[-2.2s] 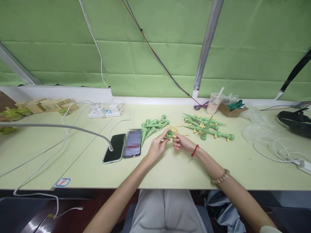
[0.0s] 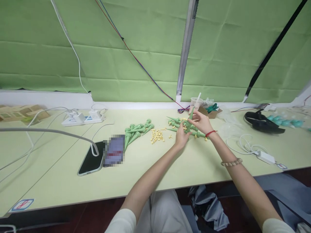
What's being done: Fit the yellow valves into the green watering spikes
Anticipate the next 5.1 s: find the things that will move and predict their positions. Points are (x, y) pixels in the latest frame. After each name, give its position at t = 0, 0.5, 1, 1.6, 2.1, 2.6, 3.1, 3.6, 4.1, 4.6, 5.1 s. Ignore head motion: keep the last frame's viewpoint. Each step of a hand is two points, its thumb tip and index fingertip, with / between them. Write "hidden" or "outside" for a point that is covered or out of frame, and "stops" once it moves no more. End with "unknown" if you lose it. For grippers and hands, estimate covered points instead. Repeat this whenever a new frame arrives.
green watering spike: hidden hidden (139, 129) (144, 133) (150, 134) (150, 133) (152, 133) (153, 135) stops
small yellow valve: hidden hidden hidden (156, 138) (156, 137) (159, 132) (157, 133) stops
left hand: (191, 133)/(184, 121) (186, 136)/(177, 121) (140, 133)/(142, 133) (142, 126)/(146, 127) (153, 135)/(153, 130) (156, 137)/(151, 126) (156, 136)/(154, 126) (157, 138)/(156, 129) stops
right hand: (188, 119)/(189, 114) (194, 122)/(198, 117) (159, 135)/(159, 132) (156, 142)/(156, 140) (156, 142)/(155, 139) (159, 133)/(159, 130) (159, 133)/(157, 133) (158, 134)/(157, 134) (156, 136)/(156, 138) (157, 136)/(158, 141) (157, 134)/(159, 142)

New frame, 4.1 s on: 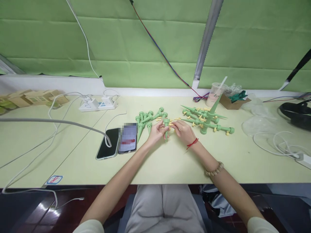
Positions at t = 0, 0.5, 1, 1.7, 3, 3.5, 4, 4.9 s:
small yellow valve: hidden hidden hidden hidden (174, 123) (174, 123) (173, 125) (175, 129)
left hand: (171, 127)/(170, 120) (172, 127)/(172, 120) (171, 126)/(171, 118) (171, 130)/(170, 119) (169, 124)/(163, 117) (170, 124)/(166, 116) (172, 127)/(169, 117) (170, 130)/(172, 119)
right hand: (171, 126)/(170, 127) (172, 125)/(173, 131) (172, 124)/(174, 133) (172, 123)/(177, 134) (175, 119)/(176, 122) (175, 123)/(180, 124) (173, 125)/(177, 126) (174, 121)/(177, 135)

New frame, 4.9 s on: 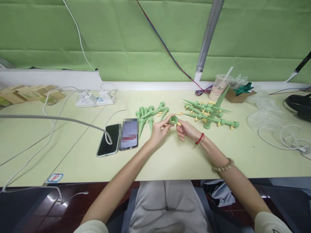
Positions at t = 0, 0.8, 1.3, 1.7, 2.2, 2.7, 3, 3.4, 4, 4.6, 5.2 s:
green watering spike: (219, 102) (219, 102) (219, 102) (219, 102) (219, 101) (227, 121) (232, 130) (225, 125) (222, 127) stops
green watering spike: (173, 120) (172, 120) (197, 101) (242, 74) (231, 86) (243, 124) (242, 134) (238, 129) (237, 132) stops
stack of green watering spikes: (210, 120) (210, 120) (213, 118) (215, 116) (212, 114) (207, 119) (215, 123) (208, 120) (204, 121) stops
green watering spike: hidden hidden hidden hidden hidden hidden hidden hidden (153, 112) (147, 110) (150, 109)
left hand: (172, 125)/(174, 114) (170, 124)/(173, 115) (200, 105)/(186, 96) (216, 120)/(210, 104) (216, 110)/(211, 98) (212, 122)/(224, 115) (211, 123)/(223, 119) (171, 119)/(170, 116) (162, 115)/(153, 103) (156, 110)/(145, 102) (152, 108)/(145, 101)
right hand: (177, 115)/(180, 130) (176, 117)/(180, 128) (215, 93)/(208, 98) (249, 48)/(251, 63) (227, 69)/(237, 79) (252, 125)/(251, 121) (236, 134)/(236, 132) (225, 128)/(226, 121) (166, 126)/(166, 119) (165, 126)/(164, 120) (166, 122)/(164, 122)

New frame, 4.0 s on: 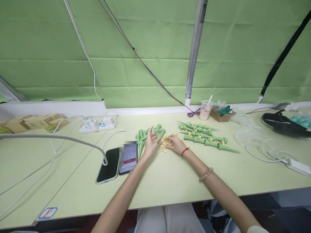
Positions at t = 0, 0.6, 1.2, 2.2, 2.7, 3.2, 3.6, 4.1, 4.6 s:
green watering spike: (153, 134) (148, 132) (150, 132) (152, 135) (162, 138) (165, 138) stops
small yellow valve: hidden hidden (164, 141) (162, 140) (171, 136) (172, 135) (173, 133) (171, 138) (173, 135)
left hand: (161, 137)/(153, 126) (156, 133)/(146, 126) (152, 131)/(146, 125) (153, 131)/(155, 131) (165, 136)/(166, 135) (167, 139)/(168, 138) (169, 140)/(167, 137) (171, 142)/(166, 135) (170, 142)/(165, 132)
right hand: (165, 146)/(165, 140) (164, 147)/(163, 141) (165, 142)/(163, 142) (164, 140)/(163, 140) (172, 136)/(169, 132) (173, 135)/(171, 132) (175, 133)/(172, 134) (171, 138)/(170, 132) (173, 134)/(172, 134)

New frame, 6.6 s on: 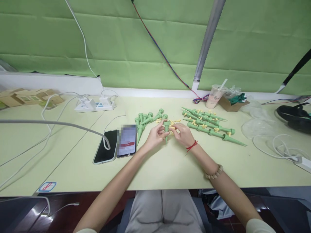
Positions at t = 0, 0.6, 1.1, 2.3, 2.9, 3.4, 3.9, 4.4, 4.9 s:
green watering spike: (167, 129) (167, 130) (166, 130) (166, 128) (158, 123) (164, 126) (161, 123) (162, 123) (166, 126)
left hand: (171, 133)/(168, 120) (171, 134)/(169, 121) (171, 133)/(166, 120) (169, 134)/(167, 121) (165, 125)/(156, 114) (170, 129)/(162, 117) (168, 128)/(159, 116) (168, 128)/(159, 115) (169, 131)/(164, 118)
right hand: (170, 129)/(170, 131) (170, 130)/(172, 133) (172, 127)/(172, 131) (168, 129)/(171, 135) (177, 131)/(175, 129) (170, 131)/(170, 132) (174, 125)/(175, 119) (175, 124)/(176, 118) (173, 124)/(171, 123)

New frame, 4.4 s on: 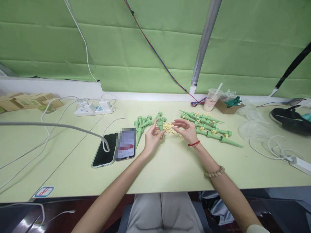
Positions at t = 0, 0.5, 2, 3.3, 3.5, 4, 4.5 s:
green watering spike: (161, 126) (165, 128) (167, 128) (200, 133) (199, 136) stops
green watering spike: hidden hidden hidden (146, 120) (147, 120) (131, 139) hidden
left hand: (167, 130)/(158, 118) (168, 133)/(163, 121) (167, 134)/(165, 121) (148, 122)/(153, 124) (150, 123)/(155, 122) (127, 134)/(128, 125) unknown
right hand: (173, 127)/(175, 121) (171, 127)/(170, 126) (171, 126)/(173, 137) (193, 136)/(200, 126) (196, 131)/(207, 123) (146, 142)/(146, 138) (168, 135)/(167, 127)

